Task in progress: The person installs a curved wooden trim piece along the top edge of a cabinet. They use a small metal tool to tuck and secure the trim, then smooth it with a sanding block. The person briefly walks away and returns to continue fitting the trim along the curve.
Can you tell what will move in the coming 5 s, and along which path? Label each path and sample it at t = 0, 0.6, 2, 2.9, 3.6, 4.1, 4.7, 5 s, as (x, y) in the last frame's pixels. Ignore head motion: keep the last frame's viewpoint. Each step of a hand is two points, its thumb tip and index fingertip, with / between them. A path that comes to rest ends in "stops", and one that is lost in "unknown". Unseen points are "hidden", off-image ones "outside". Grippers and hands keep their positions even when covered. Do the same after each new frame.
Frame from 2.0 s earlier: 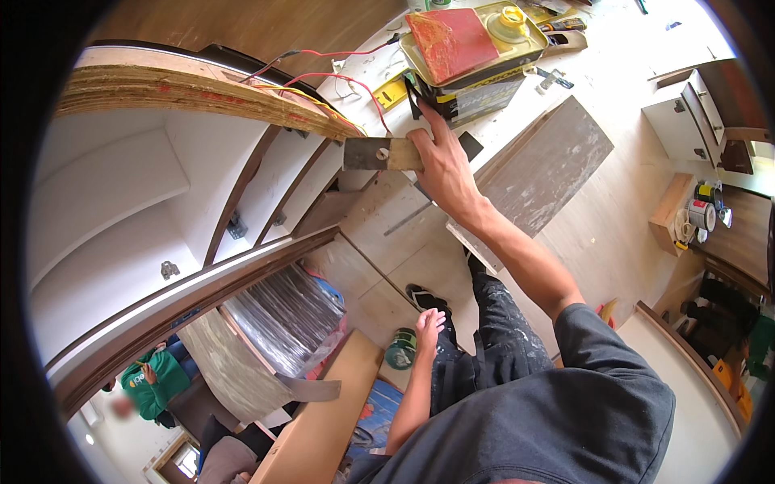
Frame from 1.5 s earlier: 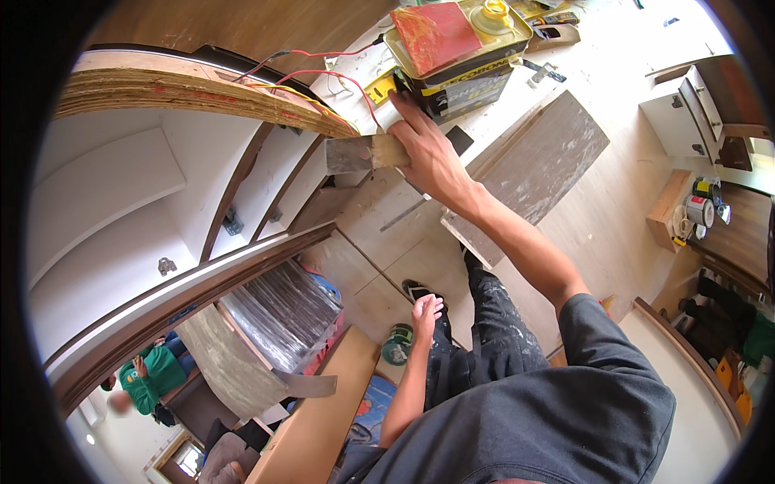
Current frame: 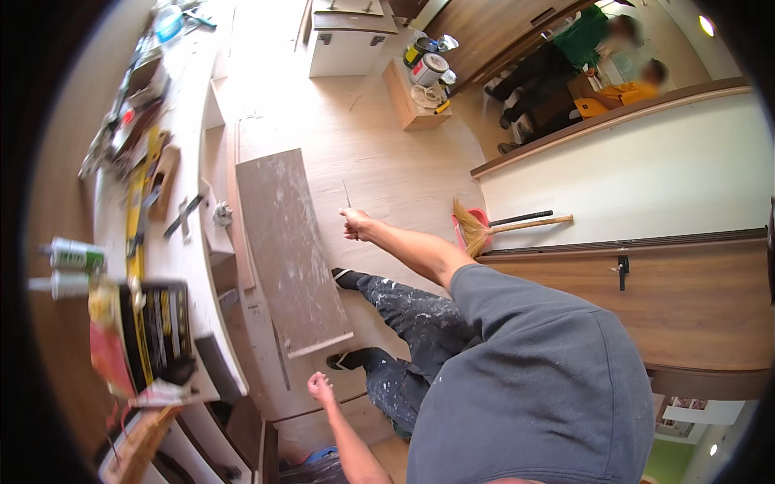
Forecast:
flat metal blade with taped grip: (349, 204) (313, 181) hidden (378, 380) (301, 440) (258, 436) (276, 448) (292, 456)
low paint-stained wooden bench: (291, 252) (288, 250) (358, 409) (369, 432) (378, 446) (374, 454) (322, 450) hidden
left hand: (317, 371)/(317, 373) (277, 319)/(274, 335) (337, 454)/(346, 456) (363, 428)/(360, 437) (478, 385)/(477, 380) (387, 447)/(393, 440) (366, 430)/(379, 433) (356, 453)/(362, 446)
right hand: (339, 209)/(340, 219) (302, 184)/(308, 195) (360, 323)/(373, 330) (353, 393)/(359, 381) (313, 441)/(306, 432) (268, 436)/(260, 428) (289, 453)/(274, 439) (303, 463)/(288, 449)

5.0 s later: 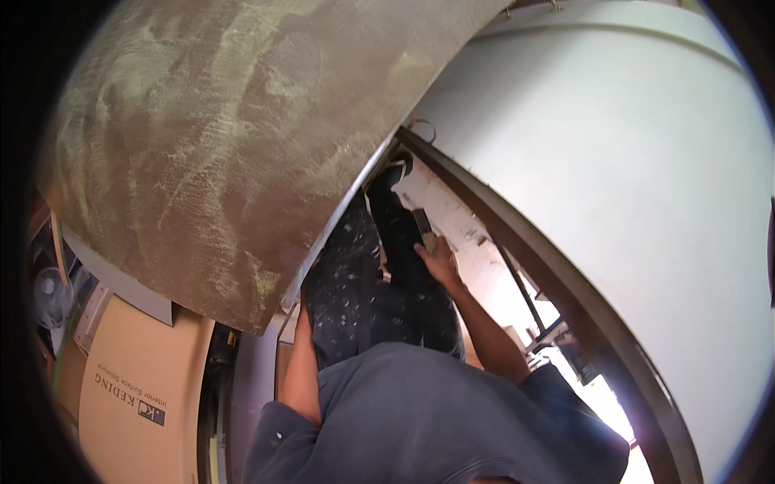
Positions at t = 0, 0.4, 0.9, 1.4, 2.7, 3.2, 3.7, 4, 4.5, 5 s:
flat metal blade with taped grip: (426, 234) (431, 203) (410, 224) (404, 275) (421, 180) (433, 175) (433, 168) (432, 169) (430, 170) (442, 171)
left hand: (332, 247)/(318, 239) (377, 233)/(374, 211) (402, 221)/(407, 202) (397, 265)/(403, 255) (416, 154)/(434, 165) (431, 158)/(447, 171) (433, 150)/(443, 154) (436, 151)/(445, 156) (439, 151)/(445, 156) (440, 148)/(453, 149)
right hand: (416, 243)/(434, 237) (420, 219)/(435, 212) (395, 238)/(407, 229) (388, 281)/(401, 267) (426, 203)/(435, 177) (425, 196)/(431, 172) (421, 177)/(424, 177) (426, 176)/(426, 175) (429, 172)/(429, 163) (441, 168)/(441, 158)

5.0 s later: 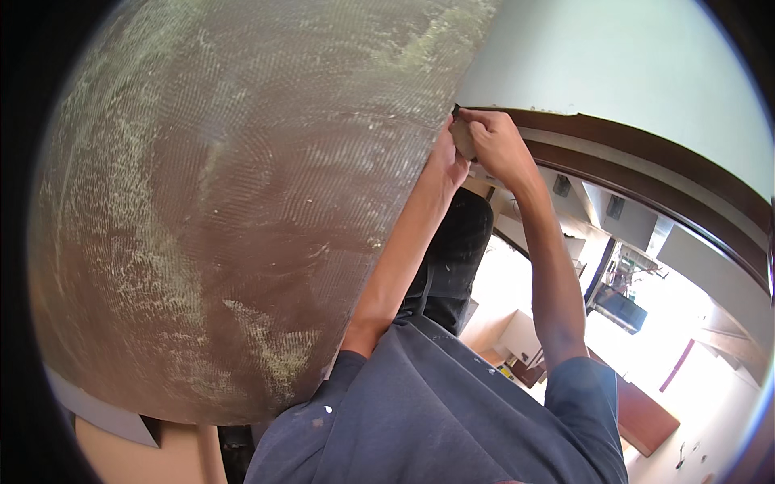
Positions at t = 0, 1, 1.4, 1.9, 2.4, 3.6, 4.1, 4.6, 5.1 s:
flat metal blade with taped grip: (461, 136) (450, 130) (461, 141) (454, 148) (456, 146) (428, 138) (459, 137) (455, 135) (451, 134)
left hand: (445, 114)/(462, 111) (444, 105)/(461, 104) (449, 119)/(468, 121) (436, 119)/(449, 115) (443, 125)/(464, 125) (424, 118)/(428, 130) (449, 115)/(469, 120) (453, 104)/(464, 101) (456, 99)/(466, 97)
right hand: (473, 123)/(462, 117) (463, 114)/(454, 115) (476, 138)/(465, 126) (456, 124)/(451, 126) (465, 169)/(467, 133) (432, 163)/(441, 143) (468, 164)/(473, 116) (462, 118)/(475, 114) (452, 117)/(464, 104)

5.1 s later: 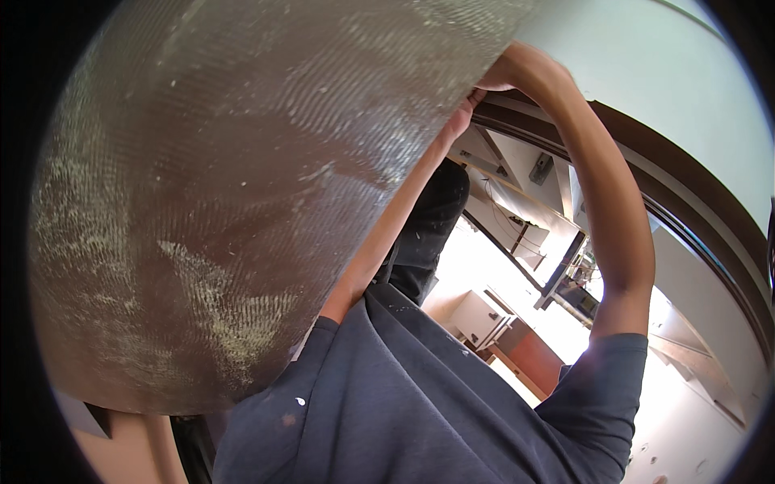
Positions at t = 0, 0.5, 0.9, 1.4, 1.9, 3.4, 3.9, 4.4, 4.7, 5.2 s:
flat metal blade with taped grip: (447, 95) (444, 92) (419, 115) (452, 110) (497, 93) (467, 93) (455, 82) (434, 95) (423, 133) (396, 100)
left hand: (455, 65)/(466, 64) (428, 66)/(458, 83) (410, 91)/(421, 110) (443, 73)/(466, 81) (452, 67)/(473, 73) (450, 68)/(470, 79) (450, 62)/(455, 71) (429, 63)/(450, 71) (414, 100)/(431, 127) (417, 77)/(409, 92)
right hand: (451, 79)/(464, 69) (446, 127)/(475, 69) (420, 144)/(431, 112) (461, 109)/(440, 92) (482, 56)/(473, 81) (475, 76)/(478, 99) (460, 55)/(460, 76) (447, 73)/(443, 82) (425, 151)/(432, 124) (388, 107)/(396, 93)

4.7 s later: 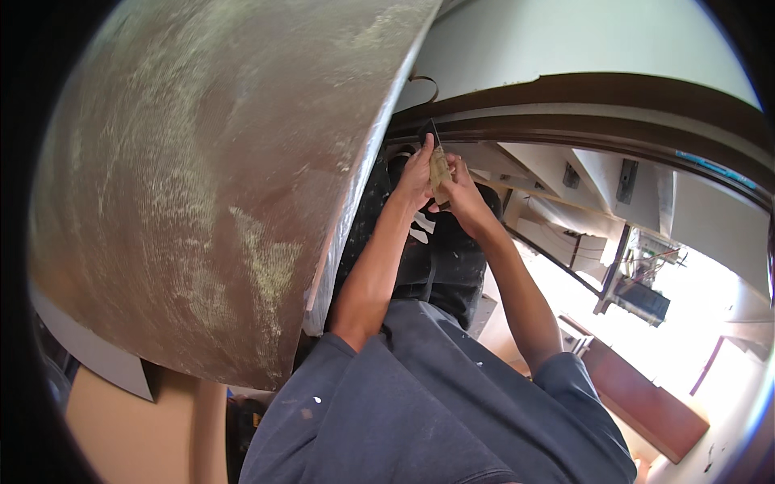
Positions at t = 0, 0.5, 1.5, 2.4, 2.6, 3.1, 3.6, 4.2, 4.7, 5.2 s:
flat metal blade with taped grip: (438, 161) (409, 139) (402, 109) (396, 110) (401, 113) (398, 110) (397, 106) (426, 166) (405, 145) (404, 181)
left hand: (424, 135)/(445, 155) (420, 115)/(420, 130) (418, 92)/(404, 106) (425, 94)/(415, 104) (430, 99)/(420, 108) (428, 96)/(419, 106) (427, 91)/(416, 102) (402, 112)/(406, 128) (393, 130)/(386, 134) (374, 196)/(371, 201)
right hand: (439, 175)/(444, 151) (402, 145)/(410, 133) (413, 93)/(408, 97) (413, 96)/(415, 91) (417, 99)/(421, 96) (415, 96)/(418, 89) (411, 92)/(414, 86) (444, 180)/(432, 172) (419, 178)/(422, 142) (414, 192)/(421, 181)

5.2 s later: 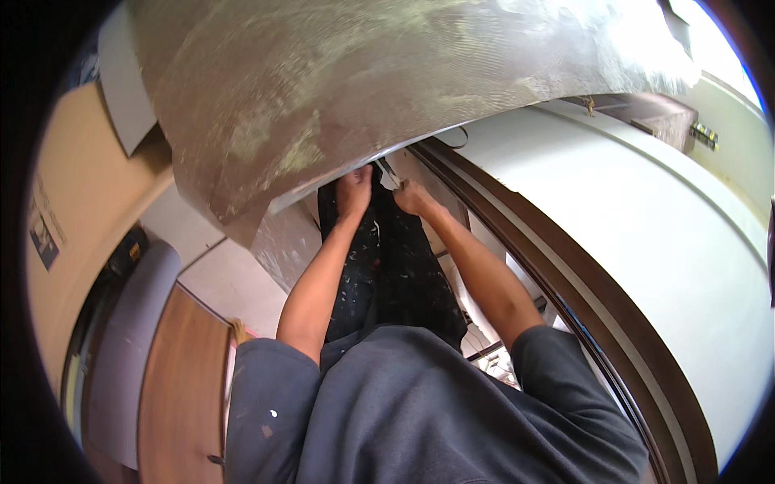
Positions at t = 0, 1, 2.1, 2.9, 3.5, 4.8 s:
flat metal blade with taped grip: (392, 177) hidden (449, 142) (481, 152) hidden hidden
low paint-stained wooden bench: (288, 242) (291, 255) (301, 273) stops
left hand: (367, 169)/(361, 169) (255, 237)/(263, 247) (366, 217)/(369, 213) (478, 151)/(482, 166) (478, 152)/(461, 157) (460, 149)/(460, 147)
right hand: (392, 189)/(402, 187) (306, 190)/(313, 193) (455, 159)/(457, 142) (472, 154)/(478, 151) (486, 136)/(497, 142) (492, 95)/(497, 111)

